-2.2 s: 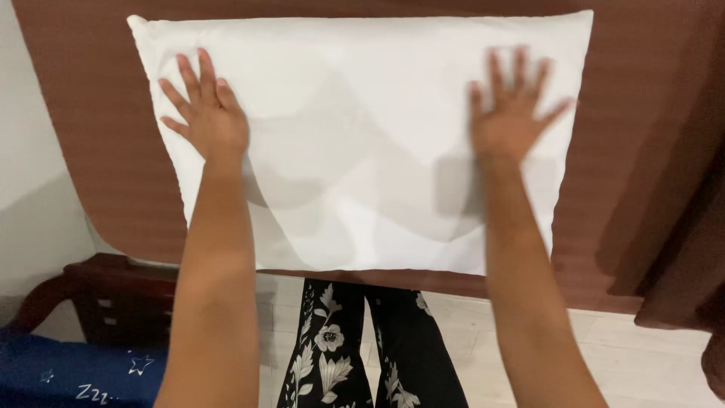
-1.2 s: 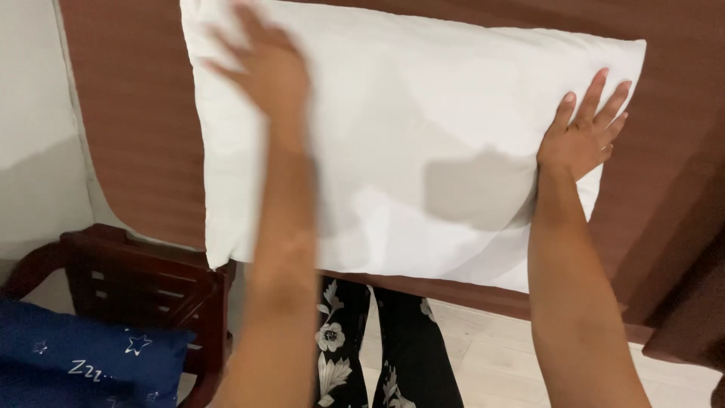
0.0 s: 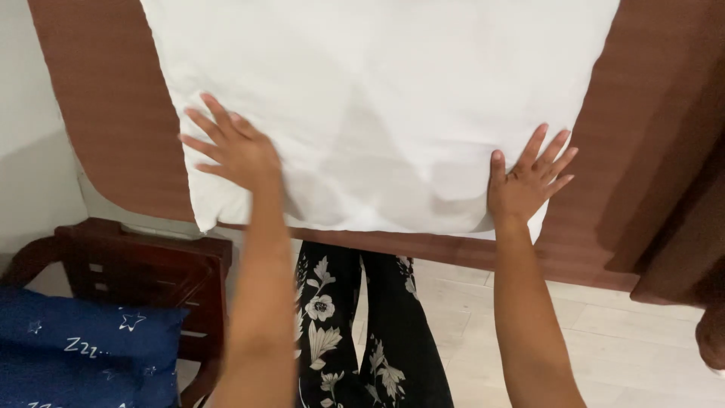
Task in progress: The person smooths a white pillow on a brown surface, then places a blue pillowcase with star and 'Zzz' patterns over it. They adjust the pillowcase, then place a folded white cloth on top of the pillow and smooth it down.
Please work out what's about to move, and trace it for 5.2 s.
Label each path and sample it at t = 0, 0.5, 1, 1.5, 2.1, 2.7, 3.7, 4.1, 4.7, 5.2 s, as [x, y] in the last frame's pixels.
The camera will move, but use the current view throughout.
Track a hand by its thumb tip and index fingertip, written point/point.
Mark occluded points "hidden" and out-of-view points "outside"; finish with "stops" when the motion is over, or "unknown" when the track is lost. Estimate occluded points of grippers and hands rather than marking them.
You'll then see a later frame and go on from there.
white pillow: [376, 102] [376, 102] [376, 102] [376, 102] [411, 132] [399, 120] [416, 124] stops
left hand: [236, 113]/[206, 89] [364, 171]/[358, 139] [404, 146]/[381, 111] [276, 45]/[274, 7] [219, 88]/[216, 83] [176, 130]/[177, 114] [236, 68]/[216, 33] [521, 157]/[532, 114] outside [402, 89]/[416, 43]
right hand: [491, 154]/[543, 127] [489, 147]/[543, 127] [494, 147]/[546, 128] [505, 154]/[559, 133] [589, 135]/[593, 142] [535, 228]/[523, 220] [388, 114]/[411, 71] [553, 124]/[590, 109] [554, 127]/[595, 115] [562, 123]/[603, 110]

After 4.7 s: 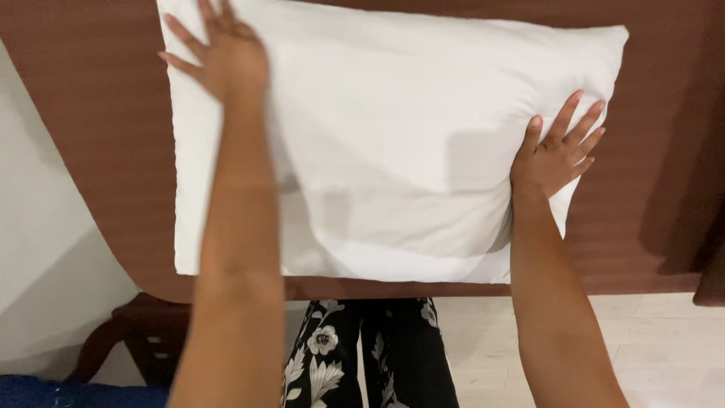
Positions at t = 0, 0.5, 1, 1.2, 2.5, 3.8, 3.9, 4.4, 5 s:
white pillow: [383, 147] [383, 147] [383, 147] [383, 147] [544, 216] outside outside outside hidden
left hand: [237, 23]/outside [372, 112]/[374, 70] [314, 157]/[296, 124] [242, 174]/[217, 149] [437, 127]/[426, 113] [722, 225]/outside [717, 231]/outside [529, 311]/[539, 263] outside
right hand: [536, 113]/[578, 92] [545, 108]/[585, 85] [364, 185]/[372, 152] [468, 190]/[505, 163] [548, 303]/[524, 289] [658, 257]/[717, 263] [667, 259]/outside [522, 309]/[547, 267] outside

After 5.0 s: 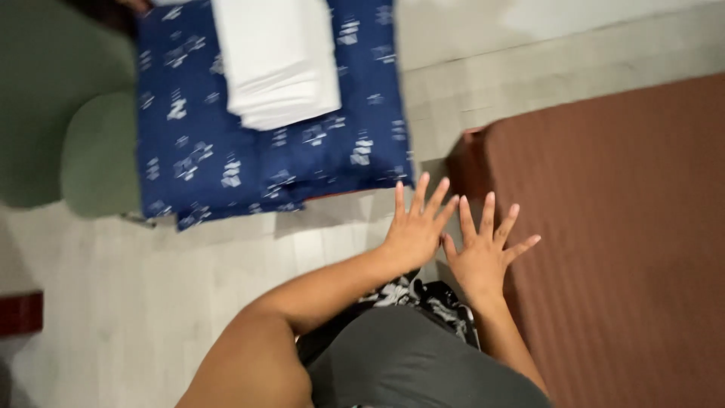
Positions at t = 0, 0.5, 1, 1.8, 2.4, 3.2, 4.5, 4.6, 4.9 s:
stack of folded white pillowcases: [278, 54] [278, 54] [278, 54] [314, 59] [300, 46] [339, 33] [309, 8] stops
left hand: [441, 240]/[454, 199] [323, 178]/[314, 137] [231, 117]/[218, 104] [262, 70]/[283, 83] [267, 57]/[288, 71] [305, 60]/[314, 75] [360, 52]/[351, 27] [370, 56]/[365, 33] [370, 51]/[369, 34]
right hand: [444, 241]/[462, 202] [337, 212]/[347, 175] [326, 132]/[338, 98] [382, 69]/[371, 82] [362, 63]/[353, 78] [397, 74]/[394, 82] [382, 100]/[380, 109] [381, 94]/[387, 98] [384, 78]/[393, 81]

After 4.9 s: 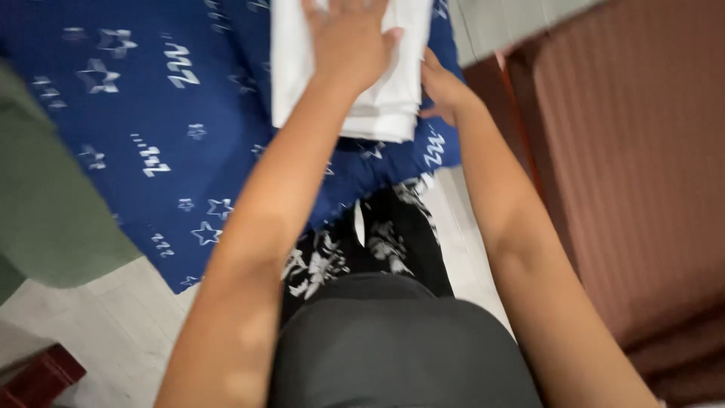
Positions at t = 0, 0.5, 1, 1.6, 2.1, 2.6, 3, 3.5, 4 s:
blue pillow with stars and Zzz pattern: [142, 113] [142, 113] [142, 113] [142, 113] [216, 82] [100, 165] [2, 201] [594, 181] outside
single folded white pillowcase: hidden hidden hidden [339, 140] [306, 186] [313, 198] [338, 203] [498, 278] [566, 259]
left hand: [402, 36]/outside [522, 319]/[586, 300] [346, 121]/[350, 90] [143, 125]/[106, 114] [138, 112]/[95, 125] [63, 197]/[30, 188] outside [539, 117]/[554, 67] outside
right hand: [410, 56]/[415, 43] [398, 81]/[407, 62] [415, 76]/[421, 63] [378, 154]/[377, 130] [332, 181]/[334, 177] [337, 186]/[339, 177] [366, 203]/[364, 196] [528, 247]/[513, 232] [590, 259]/[587, 240]

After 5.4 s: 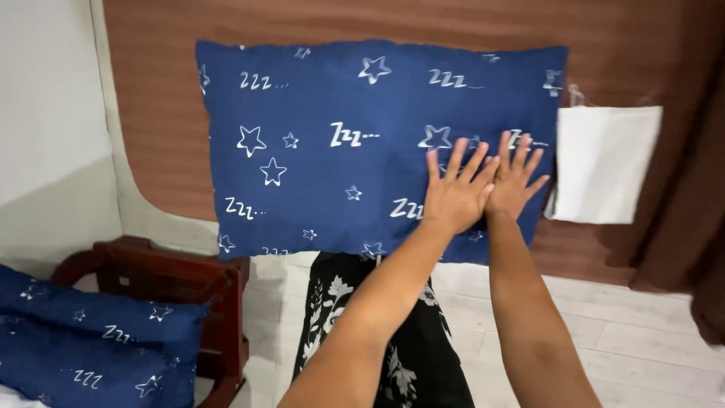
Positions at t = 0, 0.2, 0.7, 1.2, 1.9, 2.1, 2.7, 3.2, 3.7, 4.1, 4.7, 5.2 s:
left hand: [481, 184]/[484, 155] [347, 135]/[330, 103] [494, 144]/[493, 113] [251, 88]/[214, 73] [261, 168]/[243, 143] [260, 167]/[238, 141] [235, 119]/[228, 106] [171, 178]/[182, 165] [500, 248]/[511, 219] [263, 113]/[248, 85] [259, 110]/[238, 84] [373, 85]/[374, 57]
right hand: [485, 159]/[499, 135] [482, 155]/[507, 132] [475, 155]/[510, 135] [490, 150]/[515, 125] [308, 216]/[303, 185] [410, 195]/[424, 167] [552, 156]/[548, 152] [564, 217]/[539, 205] [535, 228]/[531, 231] [519, 222]/[535, 209] [477, 108]/[502, 81] [471, 106]/[494, 81]

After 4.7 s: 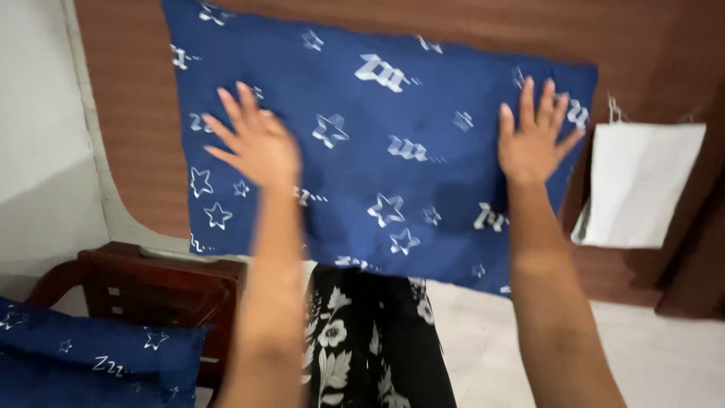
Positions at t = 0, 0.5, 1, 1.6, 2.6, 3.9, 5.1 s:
blue pillow with stars and Zzz pattern: [379, 153] [379, 153] [379, 153] [379, 153] [379, 153] [386, 116] [377, 130]
left hand: [264, 112]/[240, 83] [390, 85]/[391, 53] [322, 77]/[311, 42] [380, 117]/[368, 81] [237, 133]/[216, 107] [128, 82]/[126, 59] [421, 161]/[420, 131]
right hand: [503, 110]/[531, 81] [495, 108]/[521, 81] [497, 105]/[523, 78] [500, 105]/[527, 78] [503, 98]/[531, 69] [638, 151]/[615, 127] [544, 258]/[539, 267]

